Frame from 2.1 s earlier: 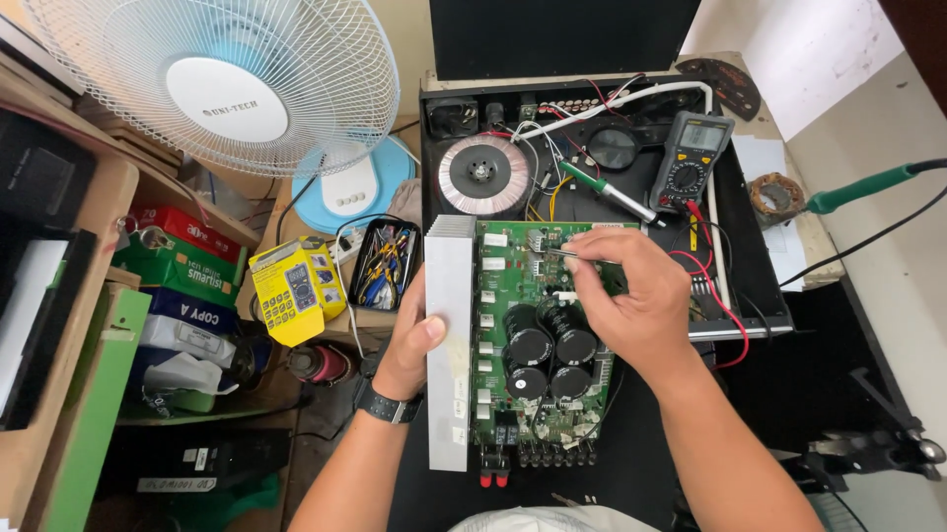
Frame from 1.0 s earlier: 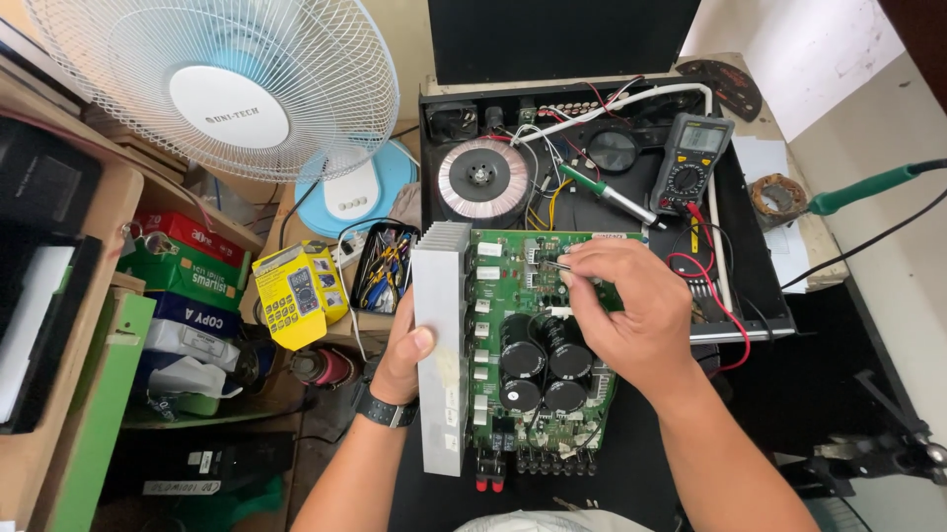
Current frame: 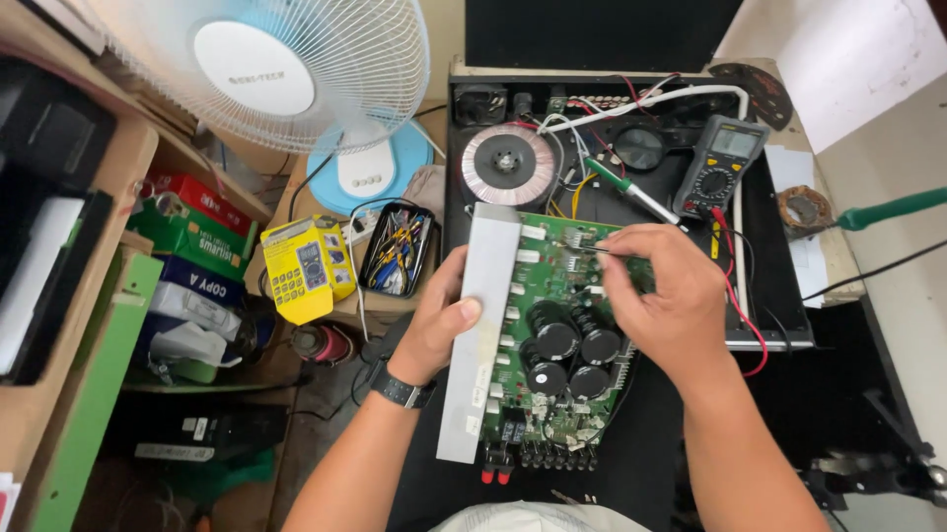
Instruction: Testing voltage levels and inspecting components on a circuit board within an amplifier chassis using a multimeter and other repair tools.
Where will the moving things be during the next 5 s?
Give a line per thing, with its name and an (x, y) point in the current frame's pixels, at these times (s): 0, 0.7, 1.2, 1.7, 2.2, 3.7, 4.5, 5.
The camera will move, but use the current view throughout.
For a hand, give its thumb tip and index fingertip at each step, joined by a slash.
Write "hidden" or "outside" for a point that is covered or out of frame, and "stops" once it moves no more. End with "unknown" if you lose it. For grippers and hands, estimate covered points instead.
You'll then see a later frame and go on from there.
green amplifier circuit board with silver heatsink: (543, 340) (538, 341) (533, 350) stops
metal tweezers: (608, 253) (610, 256) (654, 267) (633, 279) (617, 278) (621, 266) (633, 276) (630, 278)
left hand: (474, 308)/(498, 247) (472, 313)/(499, 251) (444, 319)/(476, 257) (435, 317)/(458, 262) (442, 317)/(471, 252) (458, 312)/(497, 247) (437, 310)/(469, 251) (448, 322)/(479, 245)
right hand: (609, 250)/(609, 253) (609, 254)/(615, 255) (634, 265)/(671, 245) (614, 272)/(621, 273) (603, 271)/(601, 272) (601, 263)/(613, 262) (615, 268)/(623, 275) (615, 271)/(622, 278)

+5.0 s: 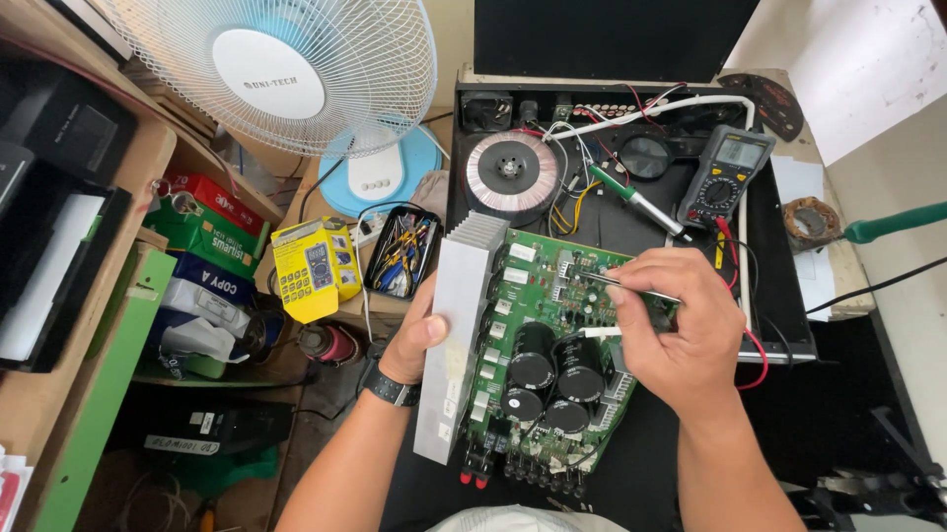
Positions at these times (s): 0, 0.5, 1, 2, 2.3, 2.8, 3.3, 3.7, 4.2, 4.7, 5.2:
metal tweezers: (629, 285) (620, 282) (622, 283) (623, 282) (623, 282) (621, 284) (619, 284) (614, 284) (600, 277) (610, 279) (613, 279)
left hand: (450, 325)/(483, 250) (456, 326)/(495, 253) (455, 322)/(494, 256) (456, 323)/(496, 245) (458, 320)/(498, 245) (458, 320)/(502, 257) (461, 319)/(502, 262) (463, 318)/(502, 261) (477, 309)/(505, 254) (484, 313)/(509, 257) (486, 309)/(510, 252)
right hand: (614, 278)/(621, 285) (605, 274)/(608, 278) (607, 272)/(611, 278) (601, 273)/(607, 278) (604, 275)/(611, 279) (604, 276)/(605, 281) (605, 276)/(605, 281) (604, 272)/(598, 276) (600, 275)/(594, 275) (608, 277)/(606, 276) (612, 274)/(610, 275)

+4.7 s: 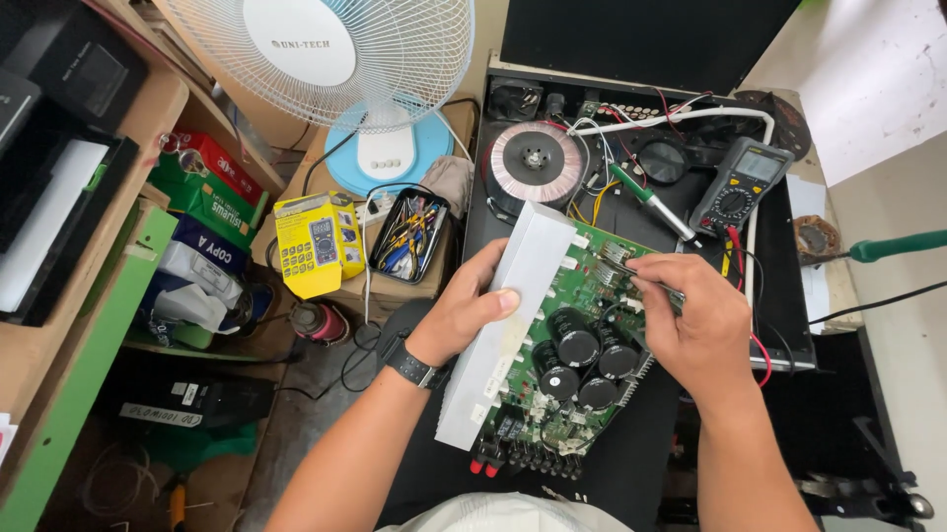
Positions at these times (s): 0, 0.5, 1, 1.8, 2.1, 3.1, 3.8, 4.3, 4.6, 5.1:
metal tweezers: (641, 275) (645, 274) (650, 276) (645, 279) (643, 279) (640, 273) (651, 273) (669, 269) (725, 263) (719, 262)
left hand: (517, 298)/(540, 246) (519, 294)/(540, 241) (516, 295)/(538, 243) (522, 295)/(536, 251) (522, 294)/(537, 250) (523, 278)/(537, 248) stops
right hand: (639, 273)/(638, 271) (644, 270)/(642, 271) (639, 274)/(643, 269) (636, 279)/(638, 277) (637, 276)/(638, 275) (633, 269)/(635, 268) (650, 270)/(657, 272) (666, 268)/(668, 265) (724, 267)/(727, 261) (723, 270)/(722, 255)

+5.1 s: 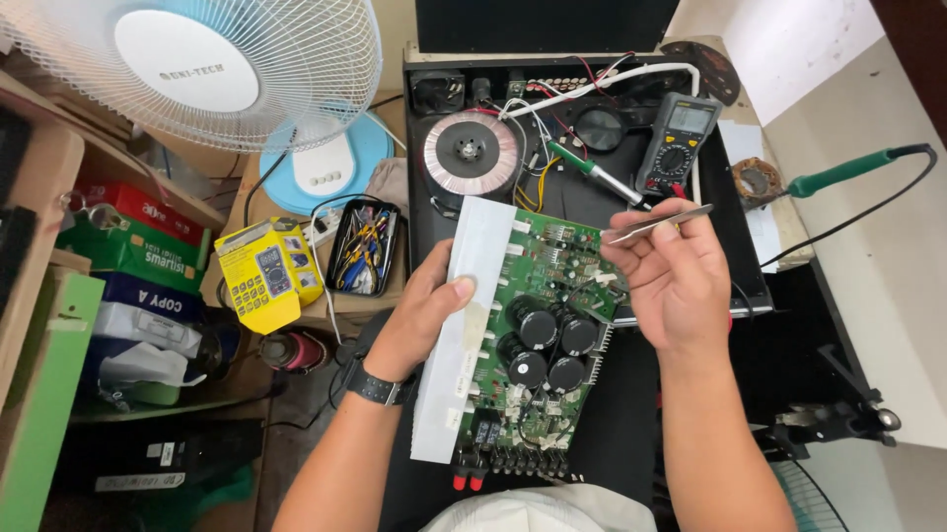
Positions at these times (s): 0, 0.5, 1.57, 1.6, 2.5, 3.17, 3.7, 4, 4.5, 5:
metal tweezers: (660, 222) (590, 239) (585, 244) (585, 244) (586, 248) (590, 256) stops
right hand: (665, 229)/(662, 214) (581, 240)/(592, 237) (578, 241)/(586, 243) (578, 241)/(588, 243) (581, 246)/(588, 248) (579, 253)/(590, 258) (583, 255)/(592, 260) stops

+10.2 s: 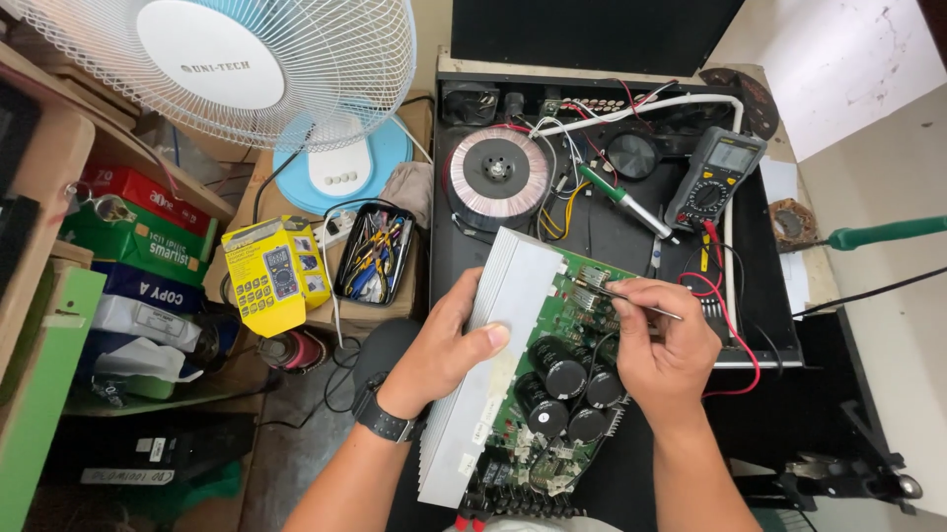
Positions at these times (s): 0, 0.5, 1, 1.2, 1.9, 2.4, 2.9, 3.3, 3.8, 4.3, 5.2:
green amplifier circuit board with silver heatsink: (540, 375) (541, 376) (541, 377) (542, 378) (547, 375) (548, 375) (543, 376) (549, 376) (557, 382) (513, 364) (560, 197)
metal tweezers: (629, 299) (629, 300) (630, 301) (629, 301) (634, 297) (664, 351) (631, 348) (753, 315) (643, 246) (685, 277) hidden
left hand: (507, 330)/(512, 281) (505, 331)/(514, 279) (505, 331)/(515, 279) (503, 330)/(514, 277) (500, 324)/(515, 275) (501, 327)/(512, 273) (507, 332)/(514, 277) (508, 328)/(514, 275) (505, 323)/(519, 274) (440, 277)/(467, 258) (479, 238)/(443, 211)
right hand: (620, 297)/(633, 301) (621, 298)/(631, 300) (621, 298)/(630, 301) (621, 297)/(630, 300) (623, 297)/(632, 297) (626, 340)/(646, 347) (604, 337)/(618, 337) (752, 304)/(739, 298) (637, 259)/(645, 252) (669, 362)/(664, 334) (662, 300)/(649, 262)

